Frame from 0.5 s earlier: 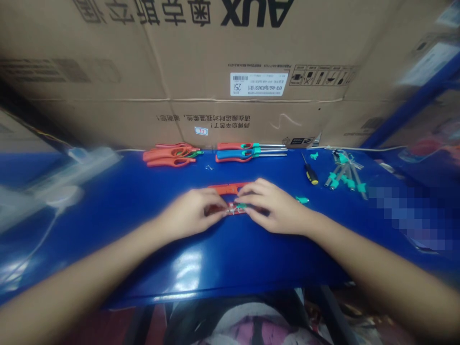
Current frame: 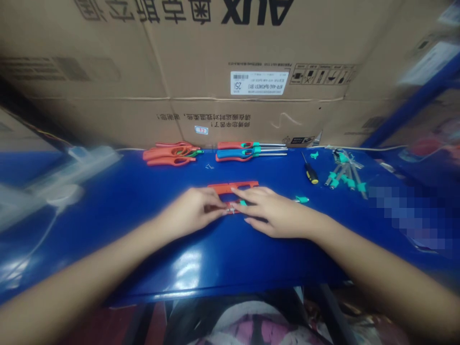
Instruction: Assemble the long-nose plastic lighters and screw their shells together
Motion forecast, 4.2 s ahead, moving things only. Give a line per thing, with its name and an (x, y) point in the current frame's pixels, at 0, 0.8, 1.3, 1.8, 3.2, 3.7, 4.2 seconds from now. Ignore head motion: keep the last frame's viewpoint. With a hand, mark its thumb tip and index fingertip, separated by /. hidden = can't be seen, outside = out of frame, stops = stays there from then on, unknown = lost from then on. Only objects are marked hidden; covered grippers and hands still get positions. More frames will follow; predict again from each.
left hand: (226, 212)/(231, 209) (226, 212)/(231, 210) (230, 216)/(238, 212) (229, 214)/(241, 210) (230, 213)/(233, 211) (229, 213)/(232, 211) (229, 221)/(243, 213)
right hand: (248, 221)/(231, 208) (255, 207)/(253, 208) (252, 211)/(252, 211) (251, 210)/(252, 213) (248, 222)/(233, 213) (251, 208)/(250, 207) (257, 207)/(257, 210)

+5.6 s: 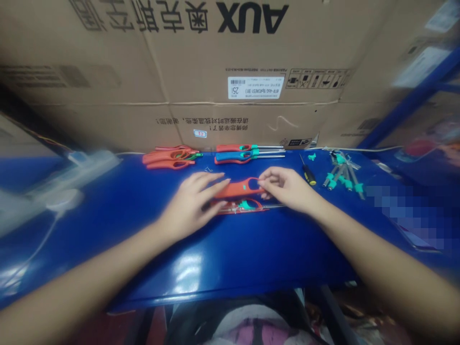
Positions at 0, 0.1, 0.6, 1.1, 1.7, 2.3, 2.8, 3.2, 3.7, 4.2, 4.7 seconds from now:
orange long-nose lighter body: (241, 208) (241, 208) (241, 209) (241, 209) (240, 210) (240, 202) (240, 199) (241, 208) (240, 215) (241, 207) (235, 188)
orange lighter shell cover: (236, 190) (236, 191) (236, 204) (236, 206) (236, 207) (236, 199) (236, 196) (237, 206) (235, 213) (236, 206) (229, 189)
left hand: (223, 202)/(232, 183) (223, 201)/(232, 185) (222, 214)/(229, 203) (224, 213)/(229, 205) (221, 216)/(226, 206) (223, 207)/(225, 201) (224, 204)/(228, 193) (230, 218)/(229, 208) (230, 226)/(232, 214) (229, 217)/(232, 205) (218, 199)/(219, 192)
right hand: (258, 183)/(260, 184) (255, 187)/(256, 186) (248, 212)/(242, 199) (248, 213)/(243, 200) (250, 214)/(242, 197) (250, 205)/(252, 200) (252, 195)/(257, 196) (246, 217)/(243, 202) (245, 219)/(240, 213) (254, 207)/(251, 209) (278, 184)/(273, 173)

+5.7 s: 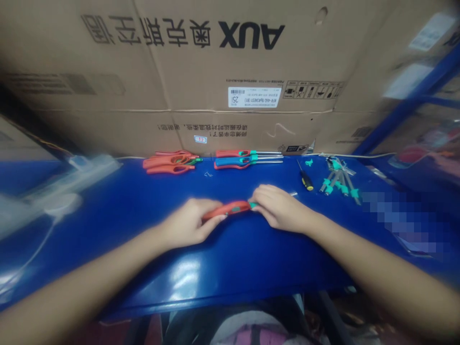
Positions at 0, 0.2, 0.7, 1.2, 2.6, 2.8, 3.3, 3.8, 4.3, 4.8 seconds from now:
orange long-nose lighter body: (236, 207) (237, 206) (245, 207) (246, 210) (247, 217) (253, 218) (254, 219) (254, 218) (255, 219) (249, 220)
orange lighter shell cover: (231, 207) (232, 206) (238, 206) (238, 209) (240, 215) (246, 218) stops
black and yellow screwdriver: (305, 179) (305, 179) (305, 179) (304, 174) (232, 169) (254, 168) (256, 188) (258, 188) (260, 189) (260, 197)
small silver screw: hidden hidden hidden hidden hidden (220, 184) (231, 212) (232, 216) (233, 219) (238, 231)
left hand: (226, 218)/(226, 218) (227, 216)/(230, 208) (226, 216)/(228, 205) (224, 218)/(227, 206) (230, 228)/(234, 214) (238, 233)/(240, 214) (235, 222)/(235, 206) (235, 219)/(236, 220) (236, 224)/(236, 223) (239, 239)/(242, 240)
right hand: (253, 207)/(250, 208) (253, 205)/(254, 205) (271, 205)/(269, 202) (302, 179)/(307, 173) (240, 164)/(236, 164) (273, 149)/(266, 162) (268, 164)/(265, 175) (267, 172)/(267, 174) (268, 171)/(270, 174) (251, 210)/(255, 173)

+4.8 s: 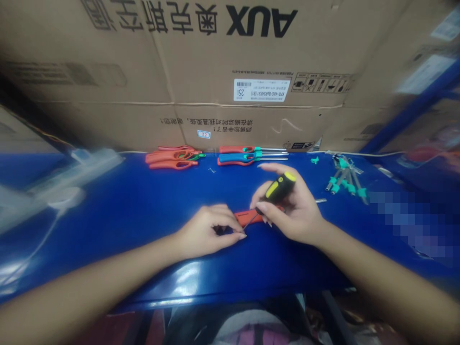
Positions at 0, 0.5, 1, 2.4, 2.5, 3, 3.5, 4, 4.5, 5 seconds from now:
black and yellow screwdriver: (272, 195) (277, 191) (268, 193) (257, 187) (250, 185) (256, 194) (254, 193) (255, 190) (259, 194) (256, 195)
left hand: (244, 237)/(246, 238) (244, 239)/(250, 216) (237, 232)/(250, 216) stops
right hand: (257, 207)/(262, 170) (259, 203)/(282, 165) (254, 205)/(271, 167) (252, 201)/(251, 163) (244, 199)/(240, 161) (243, 205)/(241, 178) (259, 195)/(246, 172) (245, 196)/(249, 173) (250, 197)/(248, 174) (254, 195)/(244, 174)

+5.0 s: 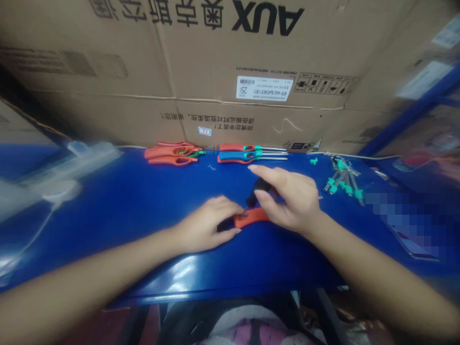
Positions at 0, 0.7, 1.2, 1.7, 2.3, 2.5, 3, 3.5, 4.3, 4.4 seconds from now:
black and yellow screwdriver: (257, 193) (258, 196) (251, 192) (250, 191) (256, 195) (251, 194) (251, 199) (253, 197) stops
right hand: (255, 193)/(246, 171) (252, 204)/(244, 179) (254, 198)/(239, 168) (255, 194)/(237, 170) (250, 199)/(245, 182) (263, 191)/(239, 173) (255, 203)/(242, 184) (252, 201)/(242, 179) (251, 202)/(241, 184) (258, 196)/(241, 176)

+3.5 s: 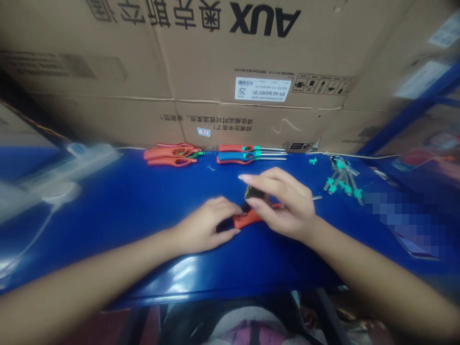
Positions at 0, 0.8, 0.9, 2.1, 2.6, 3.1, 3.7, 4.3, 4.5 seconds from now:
black and yellow screwdriver: (251, 197) (252, 196) (250, 196) (250, 197) (247, 194) (248, 196) (248, 195) (247, 196) (262, 177)
right hand: (251, 202)/(240, 180) (249, 202)/(239, 185) (256, 197)/(239, 177) (249, 204)/(238, 186) (253, 194)/(238, 178) (248, 202)/(238, 181) (253, 197)/(234, 185) (248, 200)/(234, 183) (267, 176)/(263, 153)

